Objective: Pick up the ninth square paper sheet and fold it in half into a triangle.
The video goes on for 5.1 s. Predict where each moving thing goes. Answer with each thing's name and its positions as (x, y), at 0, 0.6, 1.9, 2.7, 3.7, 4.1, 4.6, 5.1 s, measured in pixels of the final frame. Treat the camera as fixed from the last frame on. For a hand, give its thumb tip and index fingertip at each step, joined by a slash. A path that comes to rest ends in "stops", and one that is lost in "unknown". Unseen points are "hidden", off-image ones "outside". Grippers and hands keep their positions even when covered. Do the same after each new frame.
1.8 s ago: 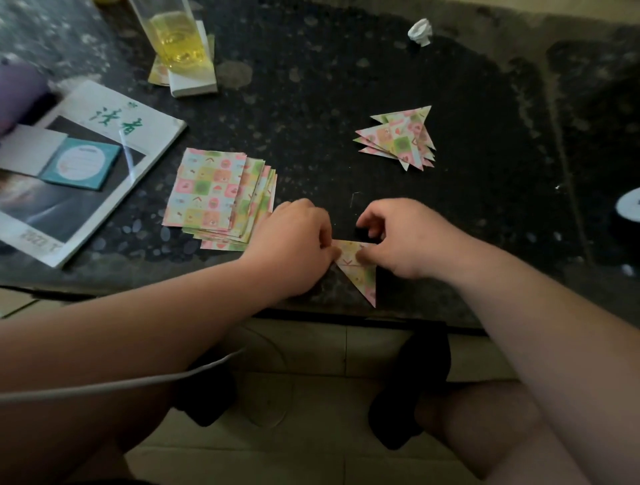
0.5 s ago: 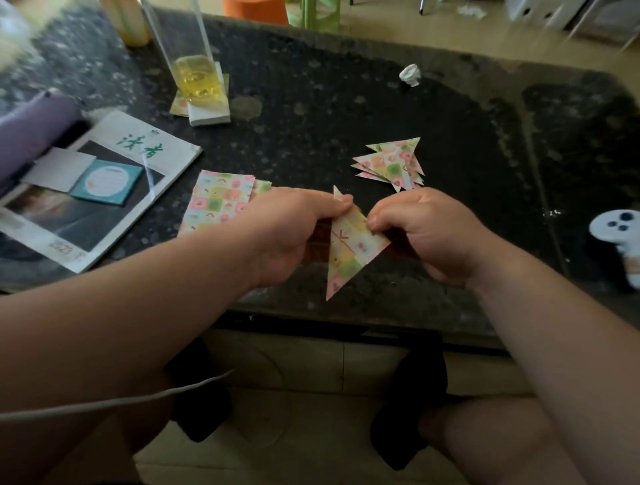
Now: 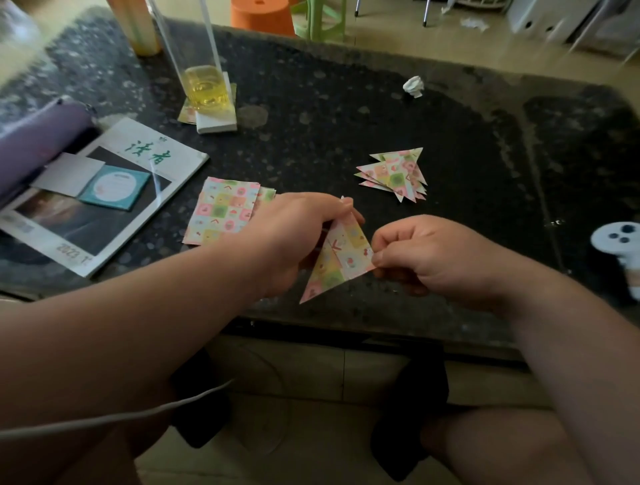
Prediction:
pink and green patterned paper sheet: (342, 254) (340, 270) (326, 181) (348, 213) (347, 228) (332, 226) (332, 219) (334, 238)
left hand: (348, 202)/(364, 225) (380, 235)/(356, 250) (364, 189)/(338, 204) (337, 223)/(339, 178) (347, 211)/(335, 207) (348, 230)/(346, 225) (334, 222)/(349, 201) (352, 234)/(347, 217)
right hand: (371, 261)/(380, 284) (375, 251)/(366, 237) (346, 227)/(358, 250) (364, 203)/(373, 190) (365, 217)/(370, 208) (377, 189)/(375, 200) (385, 205)/(371, 201) (363, 220)/(368, 210)

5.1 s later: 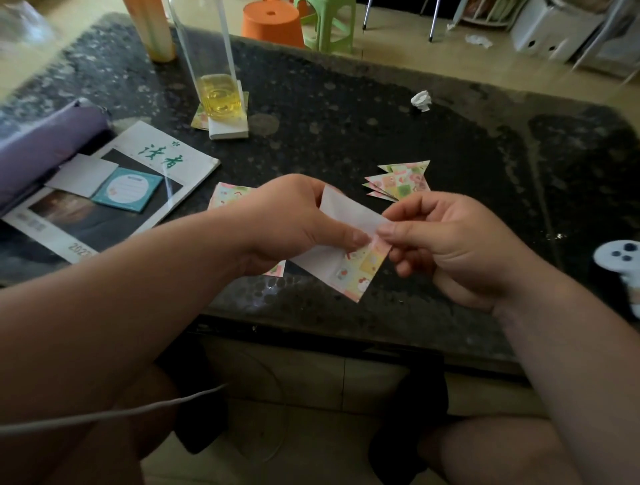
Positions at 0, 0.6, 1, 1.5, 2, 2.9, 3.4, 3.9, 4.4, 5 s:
pink and green patterned paper sheet: (346, 248) (355, 259) (367, 262) (345, 266) (345, 268) (340, 268) (351, 274) (348, 274) (345, 273) (346, 264)
left hand: (364, 245)/(359, 227) (371, 261)/(358, 237) (356, 307)/(358, 265) (379, 360)/(374, 282) (376, 350)/(358, 278) (348, 336)/(336, 301) (344, 279)/(349, 279) (335, 276)/(340, 274) (336, 294)/(334, 278) (339, 276)/(328, 245)
right hand: (376, 231)/(380, 221) (379, 236)/(376, 234) (372, 262)/(376, 269) (375, 265)/(371, 264) (373, 270)/(364, 265) (364, 319)/(342, 258) (367, 289)/(351, 255) (363, 280)/(356, 268) (357, 281)/(357, 271) (356, 277)/(363, 258)

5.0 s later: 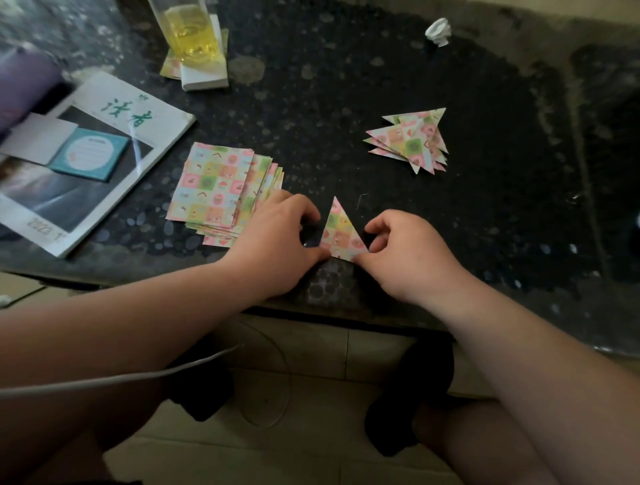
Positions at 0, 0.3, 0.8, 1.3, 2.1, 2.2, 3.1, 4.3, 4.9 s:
pink and green patterned paper sheet: (341, 236) (341, 232) (352, 216) (347, 140) (316, 143) (321, 129) (322, 135) (329, 173) (332, 170)
left hand: (333, 250)/(320, 214) (333, 246)/(326, 207) (332, 218)/(329, 208) (314, 140)/(281, 123) (365, 184)/(379, 218) (372, 163)/(386, 200) (375, 168)/(370, 184) (328, 103)/(348, 136) (298, 100)/(335, 107)
right hand: (353, 251)/(362, 228) (350, 254)/(354, 252) (352, 229)/(366, 236) (380, 198)/(378, 237) (381, 172)/(382, 245) (389, 164)/(380, 225) (375, 182)/(379, 221) (365, 179)/(369, 209) (371, 177)/(378, 205)

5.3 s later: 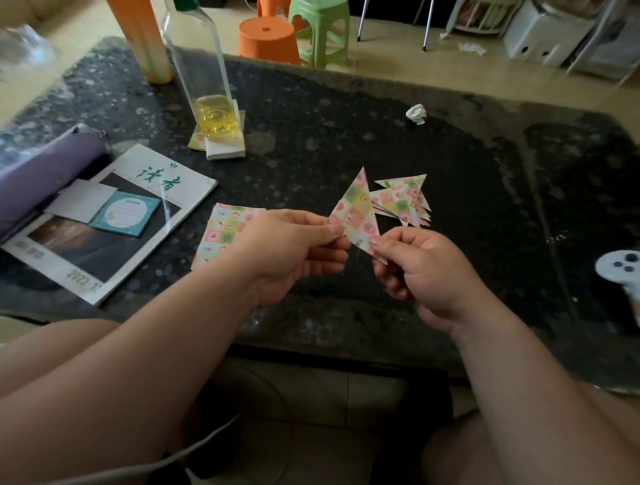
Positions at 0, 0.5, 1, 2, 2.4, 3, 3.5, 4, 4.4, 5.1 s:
pink and green patterned paper sheet: (356, 214) (351, 208) (346, 264) (363, 275) (353, 266) (364, 252) (342, 202) (347, 204) (389, 188) (394, 210)
left hand: (339, 228)/(344, 234) (320, 200)/(328, 206) (356, 312)/(363, 268) (375, 301)/(357, 245) (361, 309)/(351, 259) (351, 256)/(350, 263) (333, 217)/(337, 214) (337, 209)/(341, 215) (321, 182)/(324, 190) (351, 207)/(352, 217)
right hand: (372, 239)/(375, 259) (380, 234)/(373, 238) (372, 294)/(361, 270) (389, 305)/(382, 287) (362, 290)/(379, 279) (354, 255)/(367, 279) (382, 209)/(371, 243) (369, 228)/(368, 242) (401, 211)/(400, 225) (388, 212)/(405, 203)

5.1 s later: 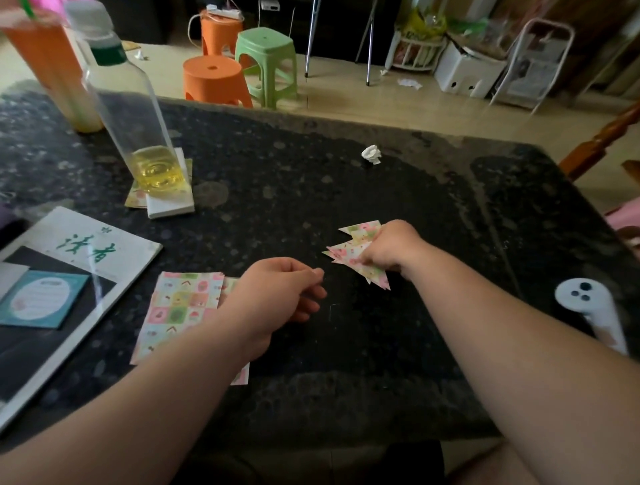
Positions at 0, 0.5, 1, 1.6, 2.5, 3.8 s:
stack of folded patterned paper triangles: (361, 240) (369, 252) (379, 261) (384, 267) (378, 269) (349, 243)
left hand: (319, 271)/(320, 282) (328, 278)/(327, 292) (386, 260)/(360, 205) (382, 273)/(363, 244) (380, 285)/(377, 240) (315, 220)/(311, 231)
right hand: (357, 261)/(372, 249) (368, 233)/(360, 221) (375, 266)/(379, 242) (382, 274)/(395, 262) (379, 291)/(372, 250) (370, 239)/(379, 238)

